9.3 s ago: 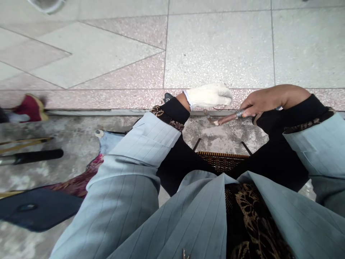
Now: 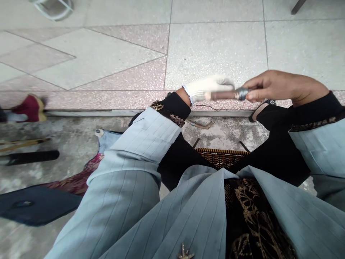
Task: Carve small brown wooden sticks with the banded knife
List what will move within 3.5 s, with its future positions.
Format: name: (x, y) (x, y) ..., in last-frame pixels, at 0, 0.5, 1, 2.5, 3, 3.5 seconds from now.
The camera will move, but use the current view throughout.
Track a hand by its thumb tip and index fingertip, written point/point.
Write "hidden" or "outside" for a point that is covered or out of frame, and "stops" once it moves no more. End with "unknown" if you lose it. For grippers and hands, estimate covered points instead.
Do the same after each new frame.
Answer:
brown wooden-handled tool with metal wire band: (241, 94) (243, 85) (248, 75) (243, 103) (249, 76) (241, 112)
left hand: (232, 92)/(232, 96) (233, 104)/(229, 109) unknown
right hand: (245, 102)/(241, 102) (241, 92)/(244, 90) (246, 86)/(247, 92) (246, 107)/(248, 110) (242, 81)/(249, 83) (247, 115)/(240, 113)

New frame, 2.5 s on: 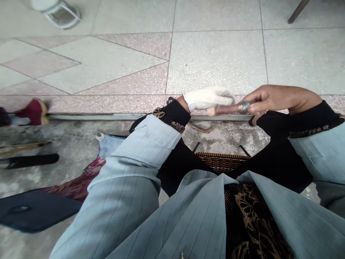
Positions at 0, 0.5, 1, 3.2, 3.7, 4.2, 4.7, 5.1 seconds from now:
brown wooden-handled tool with metal wire band: (243, 108) (248, 82) (241, 116) hidden (253, 63) (244, 91) (260, 57) (242, 102)
left hand: (233, 103)/(233, 107) (237, 117)/(238, 122) (228, 103)/(228, 106) (236, 105)/(235, 109) (238, 104)/(236, 109) (232, 99)/(231, 103) (240, 110)/(237, 117) (224, 99)/(223, 104)
right hand: (245, 113)/(248, 115) (242, 86)/(249, 88) (247, 120)/(240, 118) unknown

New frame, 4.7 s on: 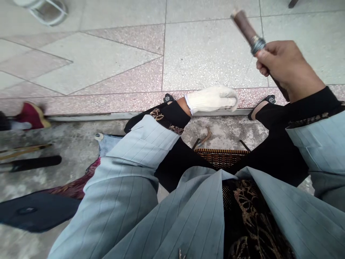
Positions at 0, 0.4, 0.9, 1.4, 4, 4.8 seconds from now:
brown wooden-handled tool with metal wire band: (258, 47) (239, 96) (244, 63) (244, 112) hidden (242, 91)
left hand: (237, 104)/(234, 112) (220, 93)/(219, 99) (236, 94)/(234, 102) (230, 94)/(229, 99) (229, 103)/(227, 108) (228, 97)/(227, 101)
right hand: (257, 56)/(256, 61) (242, 101)/(243, 101) (243, 68)/(246, 79) (247, 106)/(245, 107) unknown

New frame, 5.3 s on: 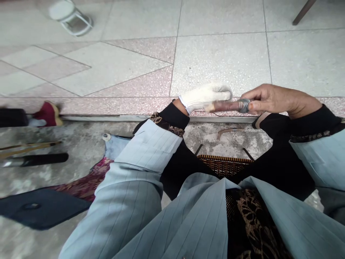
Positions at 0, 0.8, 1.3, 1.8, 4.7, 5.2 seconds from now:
brown wooden-handled tool with metal wire band: (244, 106) (247, 111) (240, 74) (238, 120) hidden (246, 69)
left hand: (232, 97)/(228, 103) (226, 102)/(224, 106) (232, 104)/(229, 110) (231, 109)/(230, 113) (228, 103)/(228, 108) (230, 108)/(229, 113)
right hand: (243, 107)/(247, 110) (244, 108)/(249, 107) (235, 79)/(242, 89) (240, 124)/(242, 124) unknown

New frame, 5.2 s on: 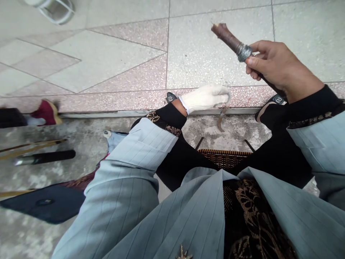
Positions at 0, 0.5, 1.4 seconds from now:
brown wooden-handled tool with metal wire band: (245, 53) (238, 99) (243, 77)
left hand: (228, 99)/(227, 105) (223, 90)/(224, 94) (227, 89)/(226, 96)
right hand: (242, 65)/(240, 60) (243, 101)/(239, 96) (249, 86)/(240, 82)

